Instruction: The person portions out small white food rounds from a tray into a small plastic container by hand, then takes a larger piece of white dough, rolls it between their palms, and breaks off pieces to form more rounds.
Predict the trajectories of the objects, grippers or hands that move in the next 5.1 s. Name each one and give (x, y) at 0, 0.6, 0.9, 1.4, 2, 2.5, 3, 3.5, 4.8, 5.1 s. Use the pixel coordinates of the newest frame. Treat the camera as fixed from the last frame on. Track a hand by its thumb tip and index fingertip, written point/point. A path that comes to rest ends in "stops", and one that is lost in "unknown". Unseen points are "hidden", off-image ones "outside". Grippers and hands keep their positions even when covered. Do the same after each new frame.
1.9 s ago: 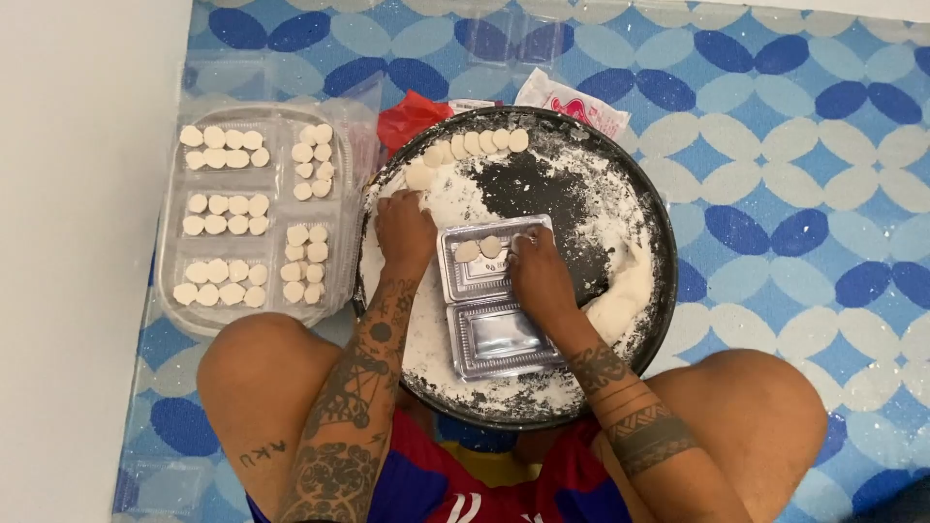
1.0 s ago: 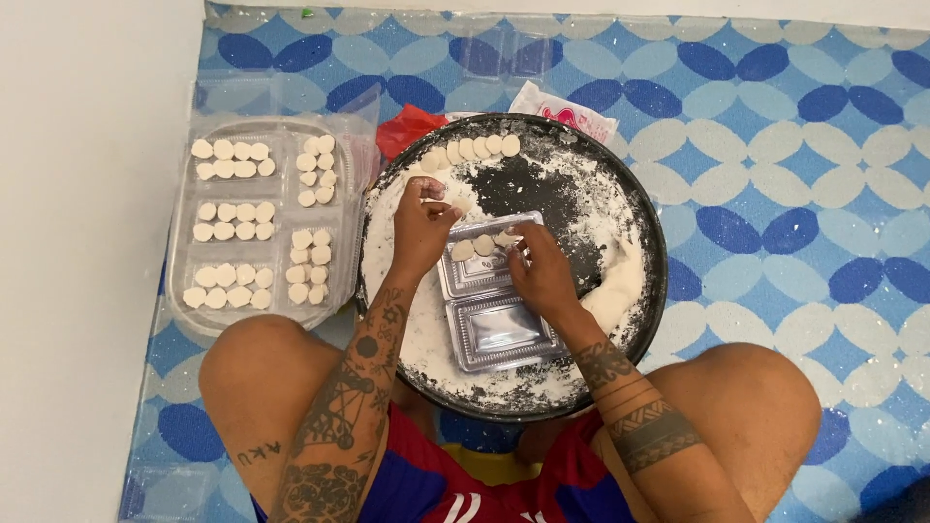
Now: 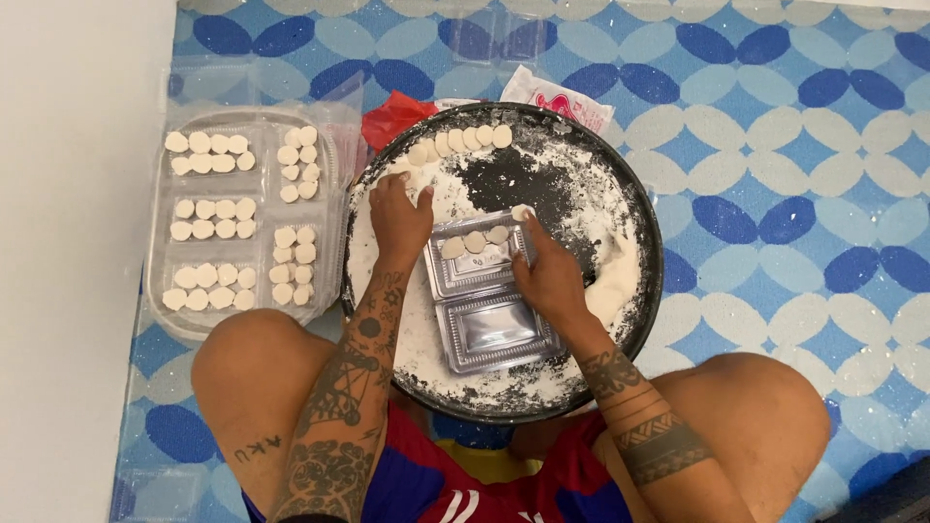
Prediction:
white dough round: (522, 212) (516, 225) (513, 230) hidden hidden (514, 232) stops
white dough round: hidden hidden hidden (413, 189) (472, 230) (470, 251) (457, 266) stops
white dough round: hidden hidden hidden hidden hidden hidden hidden hidden (431, 169) (438, 198)
left hand: (429, 191)/(408, 177) (417, 189)/(409, 176) (411, 205)/(405, 184) (430, 194)/(423, 189) (456, 215)/(454, 207) (454, 266)/(459, 253) (432, 226)/(432, 213) (429, 202)/(426, 194) (456, 180)/(428, 178) (441, 202)/(441, 203)
right hand: (516, 261)/(523, 218) (509, 273)/(512, 231) (505, 272)/(511, 243) (507, 254)/(503, 232) (484, 241)/(485, 229) (475, 267)/(482, 246) (477, 281)/(461, 270) (471, 288)/(454, 274) (470, 295)/(454, 282) (476, 284)/(461, 261)

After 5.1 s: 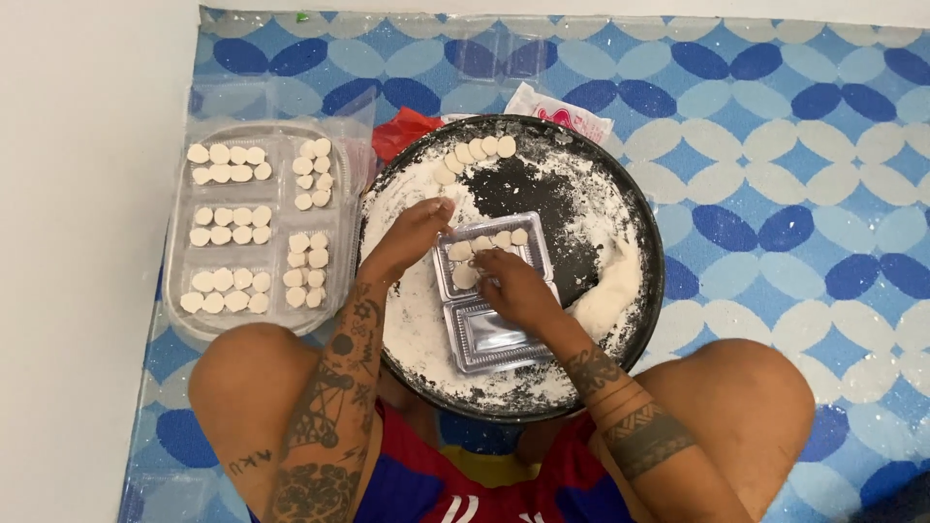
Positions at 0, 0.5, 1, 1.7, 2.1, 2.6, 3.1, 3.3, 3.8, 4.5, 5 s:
white dough round: (449, 202) (461, 253) (489, 271) (486, 273) (488, 271) (487, 270) (487, 272) (486, 273) (484, 272) stops
white dough round: hidden hidden hidden hidden hidden (458, 177) (456, 180) (461, 183) (469, 214) (489, 247) (505, 258)
left hand: (452, 204)/(451, 207) (464, 256)/(460, 242) (454, 229)/(443, 219) (440, 176)/(427, 171) (453, 183)/(440, 177) (456, 190)/(452, 175) (455, 194)/(450, 182) (459, 191)/(457, 182) (469, 227)/(459, 193) (479, 252)/(482, 223) (493, 255)/(501, 222)
right hand: (485, 284)/(470, 263) (491, 264)/(501, 255) (491, 278)/(495, 271) (493, 282)/(494, 278) (497, 285)/(493, 279) (496, 286)/(494, 278) (496, 286)/(494, 280) (494, 284)/(493, 279) (493, 281)/(498, 271) (502, 266)/(504, 251) (510, 264)/(513, 255)

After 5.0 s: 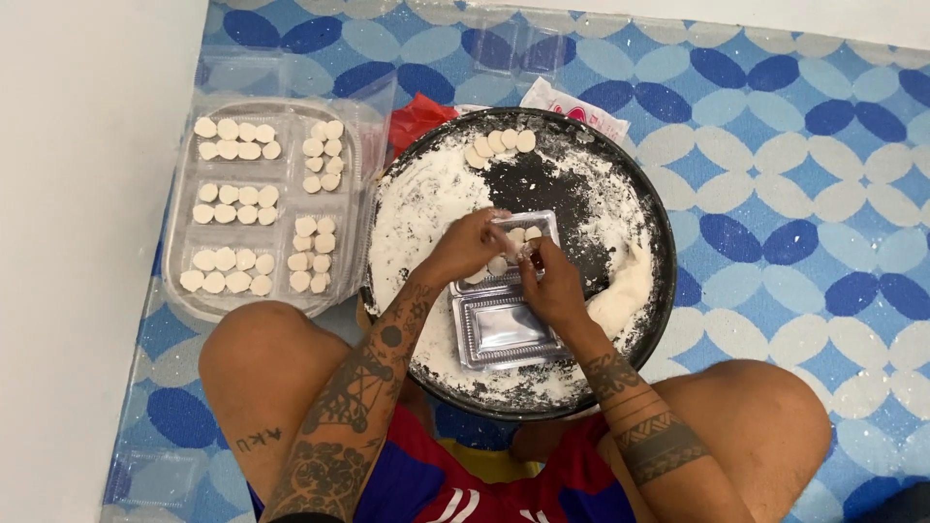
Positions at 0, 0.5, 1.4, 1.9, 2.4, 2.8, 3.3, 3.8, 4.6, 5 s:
white dough round: (525, 141) (525, 141) (525, 141) (513, 149) (525, 219) (556, 223) (529, 266) stops
white dough round: hidden hidden hidden hidden (507, 224) (508, 224) (516, 218) (502, 197) stops
left hand: (507, 250)/(515, 217) (476, 187)/(471, 176) (484, 185)/(485, 161) (471, 174)/(472, 170) (507, 215)/(517, 208) (500, 218)/(510, 208) (509, 214)/(519, 204) (508, 269)/(511, 269) (420, 235)/(432, 243) (446, 276)/(447, 265)
right hand: (522, 260)/(525, 251) (515, 275)/(514, 269) (513, 280)/(517, 263) (515, 274)/(518, 262) (520, 234)/(540, 192) (552, 232)/(561, 210) (539, 279)/(534, 274) (536, 275)/(534, 272) (528, 211)/(519, 216) (545, 242)/(558, 235)

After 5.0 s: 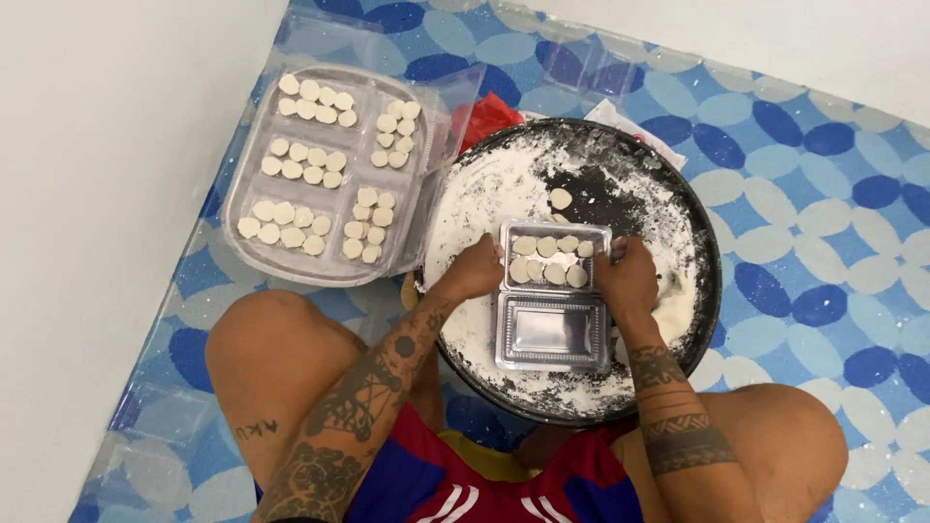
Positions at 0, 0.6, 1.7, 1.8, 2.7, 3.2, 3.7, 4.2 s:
clear plastic clamshell container: (554, 293) (555, 293) (557, 298) (561, 296) (526, 270) (461, 253) (411, 150) (426, 149)
white dough round: (567, 244) (567, 244) (583, 249) (589, 247) (544, 205) (474, 173) (377, 88) hidden
white dough round: (586, 248) (586, 248) (602, 254) (608, 252) (566, 208) (500, 171) (392, 73) hidden
white dough round: (520, 270) (520, 270) (527, 265) (532, 260) (482, 234) (414, 223) hidden hidden
white dough round: (535, 270) (535, 270) (545, 268) (550, 263) (499, 234) (430, 217) hidden hidden
white dough round: (555, 273) (555, 273) (558, 269) (565, 266) (521, 232) (459, 212) hidden hidden
white dough round: (577, 276) (577, 276) (586, 274) (591, 272) (547, 236) (485, 210) hidden hidden
left hand: (499, 269)/(500, 259) (510, 256)/(504, 239) (523, 257)/(511, 240) (514, 239)/(506, 234) (470, 258)/(489, 227) (404, 250)/(417, 214) (378, 159)/(375, 145) (395, 149)/(405, 168)
right hand: (599, 255)/(611, 251) (605, 270)/(605, 271) (605, 294)/(606, 270) (608, 293)/(608, 267) (584, 249)/(578, 223) (588, 230)/(558, 229) (603, 228)/(579, 225) (612, 231)/(595, 221)

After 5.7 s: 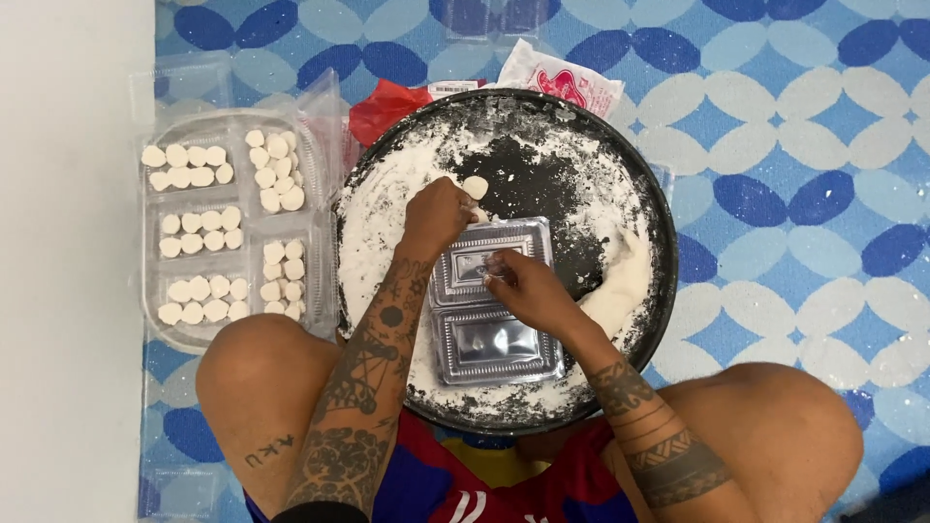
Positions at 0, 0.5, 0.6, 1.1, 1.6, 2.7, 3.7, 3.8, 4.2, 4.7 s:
white dough round: (474, 187) (474, 187) (474, 187) (477, 190) (464, 190) (489, 234) (450, 258) stops
white dough round: hidden hidden hidden hidden hidden (425, 250) (423, 253) (433, 257) (485, 250) (472, 251)
left hand: (471, 215)/(470, 206) (465, 189)/(462, 182) (444, 174)/(455, 181) (474, 204)/(475, 183) (463, 201)/(459, 186) (419, 243)/(448, 227) (418, 254)/(418, 231) (426, 255)/(425, 233) (445, 244)/(449, 231) (436, 256)/(433, 232)
right hand: (487, 285)/(488, 270) (486, 284)/(485, 269) (488, 284)/(487, 270) (489, 284)/(489, 267) (490, 287)/(490, 272) (497, 240)/(498, 234) (463, 266)/(462, 253) (457, 268)/(457, 251) (496, 254)/(500, 249) (476, 264)/(478, 254)

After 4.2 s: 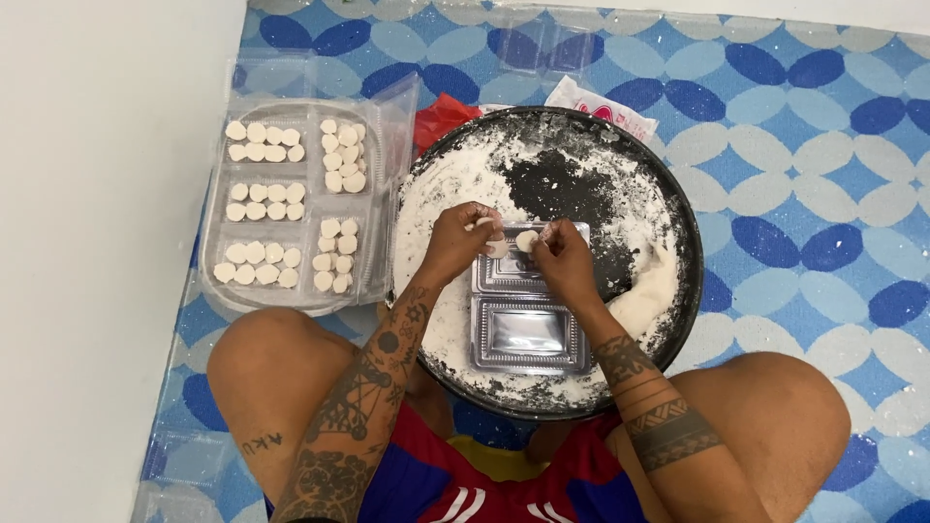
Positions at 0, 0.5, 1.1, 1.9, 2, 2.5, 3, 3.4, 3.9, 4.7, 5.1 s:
stack of clear plastic clamshell containers: (530, 296) (530, 296) (530, 296) (530, 296) (530, 296) (530, 296) (530, 295) (527, 294) (541, 289) (613, 243) (654, 213)
white dough round: (497, 248) (497, 248) (497, 248) (497, 248) (497, 248) (497, 248) (497, 248) (497, 248) (501, 242) (562, 224) (594, 222)
white dough round: (527, 241) (513, 244) hidden hidden hidden hidden (520, 248) (520, 248) (527, 240) (582, 212) (605, 201)
white dough round: (487, 222) (485, 229) (522, 238) (541, 247) (544, 249) (548, 244) (544, 247) (544, 247) (553, 238) (603, 199) (617, 182)
white dough round: hidden hidden hidden hidden hidden (576, 239) (563, 248) (563, 248) (575, 237) (622, 189) (629, 165)
left hand: (497, 226)/(501, 218) (486, 239)/(484, 218) (530, 252)/(522, 234) (552, 265)/(545, 231) (557, 270)/(551, 240) (539, 249)/(536, 228) (491, 239)/(479, 219) (493, 258)/(469, 239) (490, 251)/(469, 235) (574, 228)/(543, 225) (647, 270)/(622, 280)
right hand: (538, 246)/(542, 242) (517, 255)/(517, 248) (538, 246)/(539, 241) (559, 253)/(551, 248) (558, 257)/(554, 249) (586, 245)/(592, 244) (574, 264)/(592, 252) (564, 280)/(587, 279) (582, 268)/(600, 254) (692, 237)/(692, 249) (724, 247)/(752, 250)

